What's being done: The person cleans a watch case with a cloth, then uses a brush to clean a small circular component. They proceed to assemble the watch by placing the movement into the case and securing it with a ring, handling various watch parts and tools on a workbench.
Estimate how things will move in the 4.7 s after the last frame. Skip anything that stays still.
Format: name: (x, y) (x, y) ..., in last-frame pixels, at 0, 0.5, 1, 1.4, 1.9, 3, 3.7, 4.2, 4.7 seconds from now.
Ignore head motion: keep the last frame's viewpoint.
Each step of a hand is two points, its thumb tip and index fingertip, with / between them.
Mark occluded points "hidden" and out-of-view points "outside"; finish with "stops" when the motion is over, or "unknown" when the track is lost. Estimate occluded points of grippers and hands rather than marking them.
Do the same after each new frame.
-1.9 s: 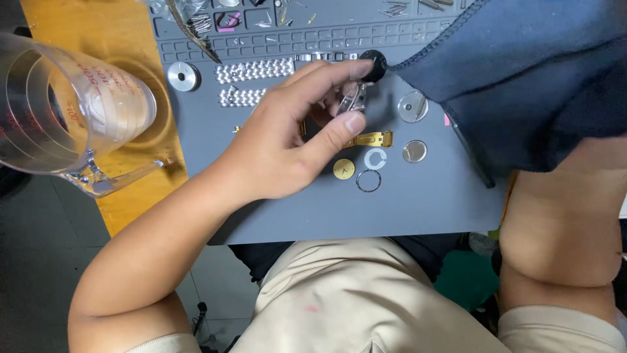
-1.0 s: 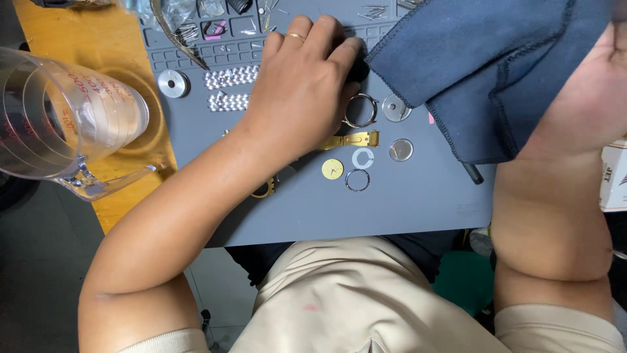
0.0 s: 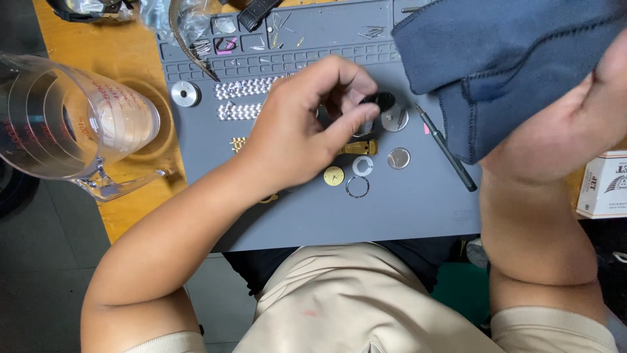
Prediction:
dark blue cleaning cloth: (495, 64) (403, 117) (405, 100) (398, 121) (402, 118) (399, 96) (392, 112) (390, 124) (387, 127)
black watch dial: (379, 101) (352, 122) (347, 103) (363, 111) (380, 120) (420, 110) (370, 128) (359, 133) (360, 136)
left hand: (370, 107)/(362, 100) (353, 134)/(352, 111) (335, 114)/(330, 88) (348, 131)/(357, 105) (350, 134)/(361, 119) (327, 141)/(326, 103) (348, 137)/(352, 119) (346, 139)/(346, 131) (337, 139)/(348, 125)
right hand: (598, 66)/(617, 21) (374, 140)/(385, 124) (426, 116)/(416, 87) (380, 142)/(396, 111) (372, 132)/(389, 110) (397, 118)/(436, 97) (368, 133)/(387, 127) (368, 136)/(380, 121) (367, 140)/(379, 130)

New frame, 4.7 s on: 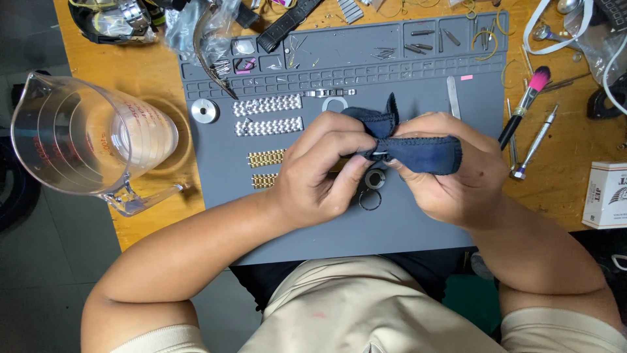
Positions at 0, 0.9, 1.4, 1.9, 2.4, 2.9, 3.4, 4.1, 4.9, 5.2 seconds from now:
black watch dial: (380, 153) (380, 163) (386, 165) (392, 168) (394, 154) (395, 145) (390, 146) (382, 144) (375, 142) (377, 147)
left hand: (361, 157)/(370, 143) (362, 165)/(376, 151) (363, 163)/(385, 156) (363, 164)/(381, 150) (371, 161)/(368, 146) (368, 152)/(370, 143) (371, 155)/(375, 141) (371, 151)/(370, 143) (367, 148)/(372, 138) (362, 152)/(366, 143)
right hand: (387, 157)/(398, 148) (392, 159)/(404, 152) (401, 169)/(413, 159) (398, 161)/(408, 154) (396, 154)/(414, 145) (392, 152)/(409, 133) (392, 152)/(409, 148) (388, 147)/(402, 135) stops

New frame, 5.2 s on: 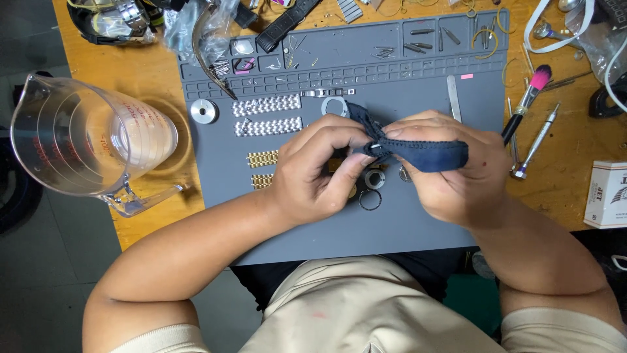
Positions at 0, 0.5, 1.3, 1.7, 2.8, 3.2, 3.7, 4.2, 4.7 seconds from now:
black watch dial: (376, 147) (368, 146) (368, 147) (368, 144) (386, 147) (391, 148) (393, 141) (388, 145) (384, 149)

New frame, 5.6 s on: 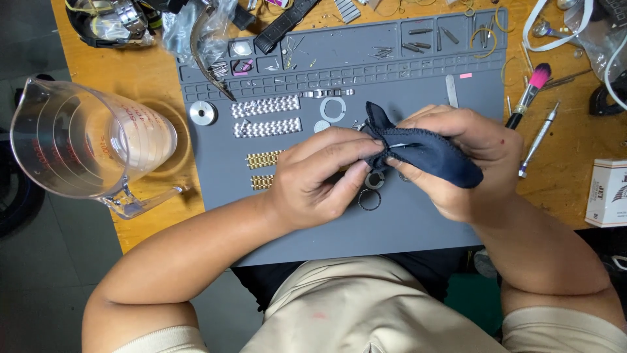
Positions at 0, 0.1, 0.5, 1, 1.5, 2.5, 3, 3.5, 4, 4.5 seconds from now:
dark blue cleaning cloth: (423, 153) (423, 153) (429, 144) (427, 149) (432, 156) (429, 158) (431, 151) (431, 154) (425, 174) (406, 180)
black watch dial: (396, 146) (396, 146) (398, 144) (397, 150) (404, 151) (402, 155) (386, 154) (382, 160) (380, 161) (377, 157)
left hand: (361, 161)/(377, 147) (361, 161)/(377, 145) (359, 164)/(376, 147) (360, 172)/(377, 150) (361, 172)/(375, 159) (353, 164)/(371, 146) (366, 165)/(373, 146) (369, 166)/(375, 150) (368, 168)/(366, 140) (384, 181)/(382, 140)
right hand: (385, 162)/(407, 139) (388, 161)/(407, 134) (394, 151)/(405, 136) (398, 151)/(404, 139) (399, 155)/(417, 151) (392, 157)/(408, 150) (401, 154)/(412, 148) (396, 159)/(409, 143) (396, 155)/(404, 153) (394, 171)/(399, 158)

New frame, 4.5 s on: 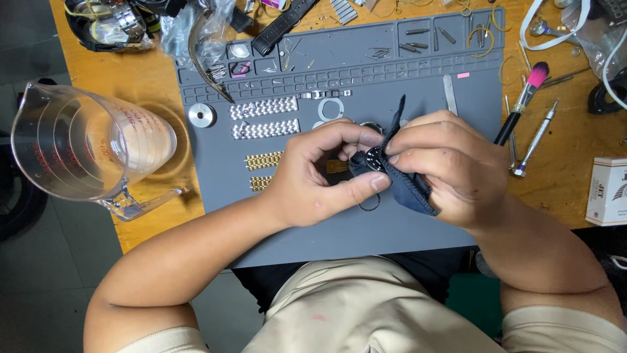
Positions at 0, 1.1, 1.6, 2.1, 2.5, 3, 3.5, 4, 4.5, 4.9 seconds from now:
dark blue cleaning cloth: (404, 180) (398, 175) (396, 174) (393, 175) (442, 115) (443, 129) (423, 114) (444, 116) hidden hidden
black watch dial: (374, 158) (364, 153) (369, 150) (363, 153) (367, 141) (370, 135) (370, 143) (374, 145) (364, 123) (379, 137)
left hand: (382, 181)/(380, 141) (377, 167)/(367, 146) (375, 171)/(366, 125) (368, 163)/(360, 122) (375, 160)/(354, 120) (380, 157)/(362, 114) (385, 165)/(371, 120) (388, 170)/(365, 119) (373, 147)/(339, 79) (382, 156)/(340, 55)
right hand: (391, 171)/(396, 159) (390, 168)/(378, 144) (404, 161)/(379, 135) (401, 169)/(380, 148) (459, 109)/(454, 123) (410, 137)/(402, 121) (399, 140)/(400, 120) (417, 117)/(428, 109) unknown

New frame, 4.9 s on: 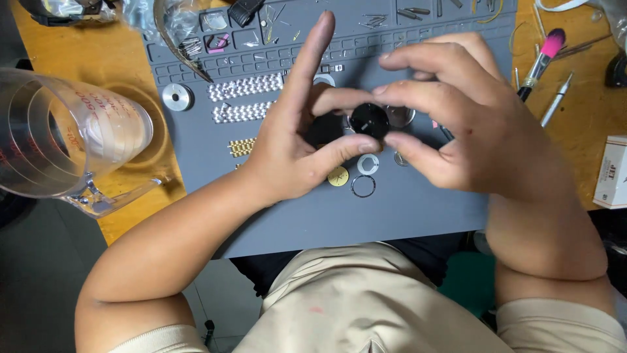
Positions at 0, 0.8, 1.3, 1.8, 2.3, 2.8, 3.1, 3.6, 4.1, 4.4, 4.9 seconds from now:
black watch dial: (369, 122) (421, 58) (401, 78) (434, 88) (408, 100) (410, 98) (394, 107) (379, 114) (371, 113) (370, 108) (364, 103)
silver watch case: (365, 122) (365, 122) (365, 119) (350, 78) (355, 100) (347, 109) (352, 111) (355, 111) (364, 114) (367, 108) (365, 105)
left hand: (373, 144)/(322, 25) (359, 144)/(369, 90) (360, 136)/(364, 95) (332, 97)/(358, 76) (331, 104)/(371, 100) (321, 110)/(364, 109) (325, 111)/(367, 105) (329, 113)/(370, 104) (340, 117)/(380, 108) (343, 112)/(379, 123) (340, 106)/(376, 116)
right hand: (382, 133)/(383, 94) (420, 74)/(431, 37) (392, 89)/(410, 49) (453, 99)/(457, 27) (437, 102)/(418, 45) (423, 123)/(451, 45) (383, 136)/(444, 77) (371, 129)/(416, 86) (368, 121)/(399, 82) (366, 116)/(395, 70) (359, 119)/(382, 89)

